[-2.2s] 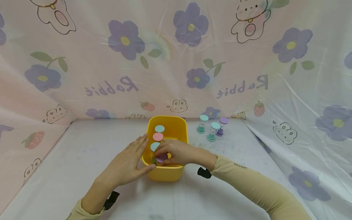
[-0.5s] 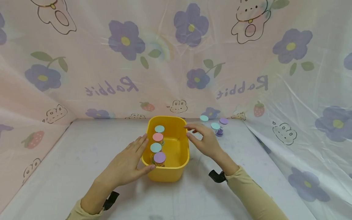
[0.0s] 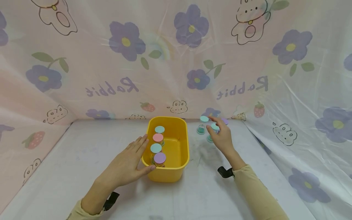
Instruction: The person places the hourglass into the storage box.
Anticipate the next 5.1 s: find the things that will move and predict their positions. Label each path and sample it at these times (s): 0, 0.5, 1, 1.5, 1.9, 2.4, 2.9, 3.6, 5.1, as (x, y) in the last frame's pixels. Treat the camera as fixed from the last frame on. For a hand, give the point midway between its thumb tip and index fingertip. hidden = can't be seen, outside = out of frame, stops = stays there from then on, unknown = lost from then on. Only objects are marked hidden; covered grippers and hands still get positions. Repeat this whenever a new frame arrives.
teal hourglass: (212, 133) (212, 133) (213, 133) (213, 133) (214, 134) (213, 130) (206, 124) (198, 117) (173, 128)
right hand: (210, 122) (217, 124) (216, 126) (217, 127) (217, 127) (215, 124) (209, 115) (200, 108) (173, 123)

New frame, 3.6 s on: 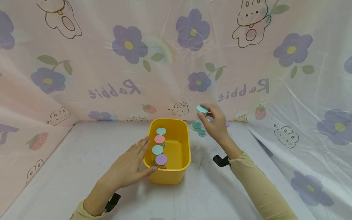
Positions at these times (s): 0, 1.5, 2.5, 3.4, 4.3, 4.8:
teal hourglass: (200, 118) (175, 130) (172, 136) stops
right hand: (201, 110) (174, 125) (172, 133) (172, 133) (189, 120) (205, 119)

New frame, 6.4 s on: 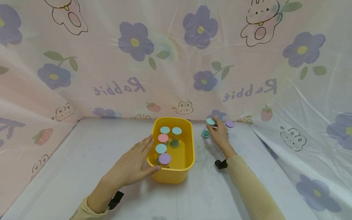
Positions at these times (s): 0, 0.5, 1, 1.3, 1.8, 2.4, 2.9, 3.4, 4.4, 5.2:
teal hourglass: (208, 128) (209, 128) (210, 122) (208, 121) (202, 121) (189, 126) (181, 133) (177, 138) (175, 145) (174, 147)
right hand: (212, 121) (213, 122) (214, 116) (212, 114) (204, 113) (191, 118) (182, 128) (178, 133) (175, 143) (174, 144)

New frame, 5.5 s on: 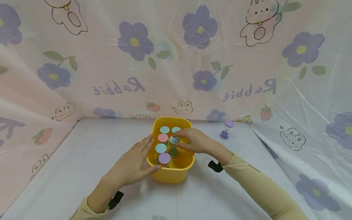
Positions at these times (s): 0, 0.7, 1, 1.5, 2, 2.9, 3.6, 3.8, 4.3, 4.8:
purple hourglass: (227, 130) (227, 130) (227, 130) (227, 130) (227, 130) (227, 130) (222, 132) (220, 131) (216, 127) (211, 124)
right hand: (176, 142) (199, 126) (214, 121) (229, 120) (232, 122) (230, 124) (226, 125) (225, 124) (220, 120) (215, 116)

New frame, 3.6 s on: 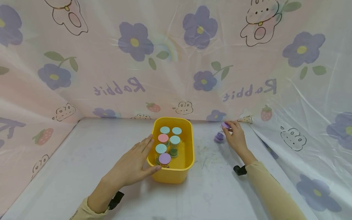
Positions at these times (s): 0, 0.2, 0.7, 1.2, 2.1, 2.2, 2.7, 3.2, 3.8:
purple hourglass: (222, 132) (220, 131) (216, 127) (211, 124) (196, 128) (194, 130) (184, 138) (178, 147) (176, 151)
right hand: (227, 125) (225, 124) (220, 121) (215, 117) (199, 120) (196, 122) (184, 133) (178, 143) (176, 148)

